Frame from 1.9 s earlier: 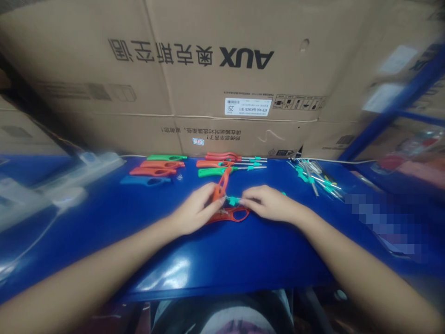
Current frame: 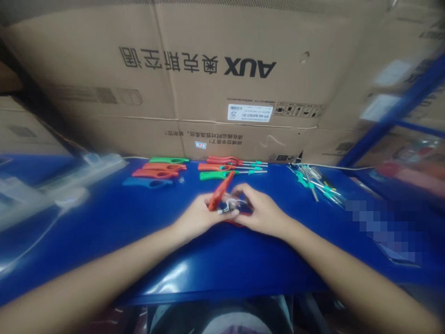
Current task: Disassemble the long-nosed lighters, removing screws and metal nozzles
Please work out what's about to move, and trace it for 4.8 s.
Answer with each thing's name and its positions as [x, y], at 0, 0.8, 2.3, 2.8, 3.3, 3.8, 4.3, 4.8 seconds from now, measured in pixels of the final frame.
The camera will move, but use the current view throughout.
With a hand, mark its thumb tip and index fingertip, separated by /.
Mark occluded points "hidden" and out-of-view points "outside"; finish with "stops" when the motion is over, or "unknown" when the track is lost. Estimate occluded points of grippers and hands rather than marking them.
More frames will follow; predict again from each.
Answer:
orange lighter casing: [219, 192] [233, 215] [221, 213] [220, 210] [222, 212] [223, 212] [221, 213] [224, 211]
metal nozzle with teal fitting: [240, 203] [257, 173] [310, 175] [309, 175] [308, 175] [302, 176] [308, 167] [300, 164]
left hand: [239, 212]/[235, 203] [231, 226]/[227, 215] [211, 217]/[223, 210] [215, 213]/[221, 209] [218, 223]/[221, 207] [217, 222]/[219, 211] [212, 223]/[219, 213] [221, 218]/[225, 208]
right hand: [232, 214]/[234, 201] [251, 175]/[256, 177] [310, 184]/[307, 180] [309, 180]/[311, 180] [311, 184]/[308, 181] [294, 183]/[295, 179] [307, 165]/[307, 163] [295, 162]/[291, 159]

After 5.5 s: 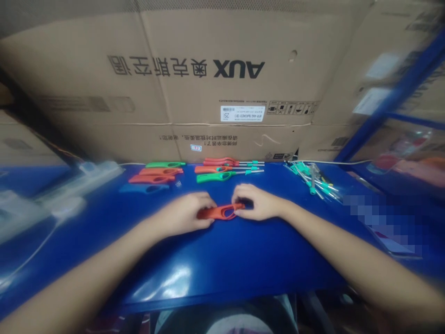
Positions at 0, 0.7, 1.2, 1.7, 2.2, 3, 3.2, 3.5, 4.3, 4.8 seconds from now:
orange lighter casing: [220, 212] [216, 211] [215, 208] [215, 208] [212, 209] [165, 163] stops
green lighter casing: [214, 176] [214, 176] [214, 176] [214, 176] [214, 176] [213, 178] [215, 180] [218, 188] [231, 207] [235, 198]
metal nozzle with teal fitting: [249, 172] [249, 172] [249, 172] [249, 172] [249, 172] [248, 172] [251, 175] [260, 189] hidden hidden
left hand: [209, 220]/[217, 213] [206, 219]/[211, 212] [206, 218]/[208, 213] [205, 217]/[211, 211] [201, 218]/[208, 211] [157, 167]/[161, 160] [162, 163]/[165, 157] [209, 183]/[209, 176] [226, 216]/[226, 206] [236, 206]/[236, 196]
right hand: [236, 212]/[235, 206] [231, 215]/[230, 215] [232, 210]/[232, 214] [231, 211]/[230, 215] [230, 211]/[226, 209] [229, 193]/[226, 180] [230, 193]/[228, 184] [228, 197]/[236, 193] [235, 219]/[243, 206] [247, 206]/[247, 193]

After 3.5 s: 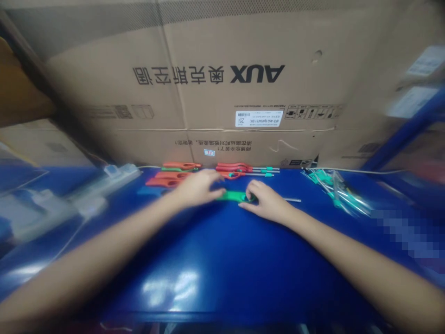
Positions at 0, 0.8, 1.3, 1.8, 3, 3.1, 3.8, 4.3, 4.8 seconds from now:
green lighter casing: [232, 196] [246, 217] [249, 207] [239, 184] [243, 201] [243, 201] [236, 191] stops
metal nozzle with teal fitting: [277, 199] hidden hidden [269, 198] [261, 207] [261, 206] [266, 196] [264, 190] [264, 189]
left hand: [223, 190]/[222, 182] [239, 226]/[240, 215] [250, 216]/[250, 205] [241, 190]/[240, 185] [248, 207]/[245, 202] [247, 206]/[243, 204] [245, 196]/[242, 195] stops
right hand: [242, 205]/[250, 201] [249, 229]/[257, 217] [262, 217]/[262, 202] [267, 199]/[269, 202] [261, 211]/[249, 210] [258, 208]/[249, 209] [259, 199]/[255, 196] [261, 192]/[258, 193] [261, 189]/[261, 193]

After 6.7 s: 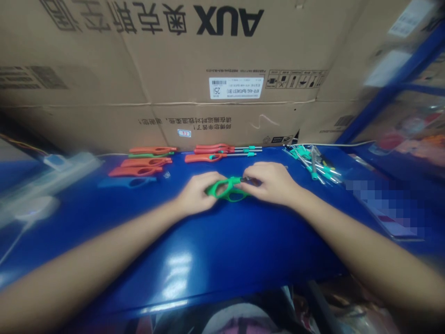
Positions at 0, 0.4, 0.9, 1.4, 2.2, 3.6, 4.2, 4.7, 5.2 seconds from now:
green lighter casing: [222, 187] [223, 188] [223, 190] [222, 190] [220, 190] [221, 177] stops
metal nozzle with teal fitting: [254, 179] [258, 175] [258, 175] [248, 184] [246, 185] [255, 172] [257, 165] [266, 162] [266, 161]
left hand: [225, 189]/[229, 188] [227, 190]/[229, 187] [230, 193]/[233, 191] [230, 194]/[229, 187] [231, 194]/[227, 194] [227, 185]/[224, 180] [230, 183]/[222, 184] stops
right hand: [236, 185]/[249, 185] [239, 186]/[247, 190] [238, 190]/[244, 193] [238, 192]/[233, 190] [235, 194]/[242, 196] [245, 171]/[249, 180] [250, 164]/[255, 173] [256, 159]/[266, 169] [256, 158]/[271, 167]

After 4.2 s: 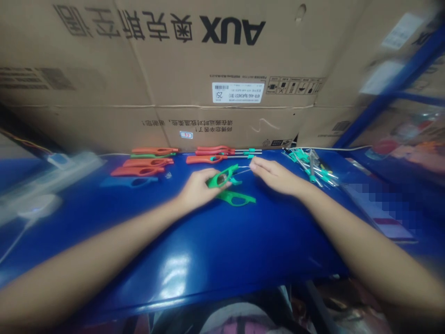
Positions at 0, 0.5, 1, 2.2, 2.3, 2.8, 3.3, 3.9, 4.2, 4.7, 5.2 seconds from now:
green lighter casing: [221, 178] [221, 178] [218, 179] [227, 178] [229, 181] [229, 198] [227, 194] [223, 193] [222, 193] [202, 195] [145, 165]
metal nozzle with teal fitting: [257, 167] [266, 164] [266, 163] [246, 177] [249, 178] [254, 179] [262, 169] [293, 157] [290, 158] hidden hidden
left hand: [231, 184]/[223, 185] [233, 184]/[220, 187] [231, 183]/[221, 185] [238, 183]/[237, 182] [236, 186]/[237, 184] [231, 204]/[233, 192] [227, 201]/[222, 192] [213, 200]/[223, 190] [211, 199]/[221, 192] [180, 199]/[198, 195] [137, 168]/[147, 158]
right hand: [251, 166]/[255, 175] [256, 161]/[266, 171] [256, 160]/[271, 169] [238, 184]/[235, 181] [241, 182]/[241, 184] [238, 185]/[238, 174] [260, 170]/[260, 168] [290, 164]/[295, 159] [274, 163]/[275, 155] [260, 166]/[261, 153] [243, 173]/[243, 158]

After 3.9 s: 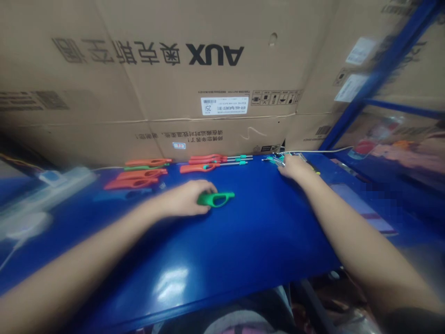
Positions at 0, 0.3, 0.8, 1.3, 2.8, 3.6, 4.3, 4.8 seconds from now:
green lighter casing: [213, 199] [213, 199] [193, 203] [139, 178] [134, 174] stops
red-orange long-nosed lighter: [200, 168] [200, 168] [200, 168] [200, 168] [221, 198] [227, 218] [227, 223] [227, 224]
left hand: [207, 207]/[216, 197] [205, 207]/[214, 199] [174, 208]/[192, 203] [132, 181]/[141, 171] [208, 205]/[212, 198] [217, 222]/[218, 217] [216, 226]/[217, 222] [215, 227]/[220, 223]
right hand: [279, 168]/[283, 163] [265, 168]/[265, 160] [251, 171]/[252, 160] [235, 180]/[235, 165] [230, 206]/[234, 194] [239, 228]/[242, 215] [239, 233]/[242, 220] [239, 238]/[242, 219]

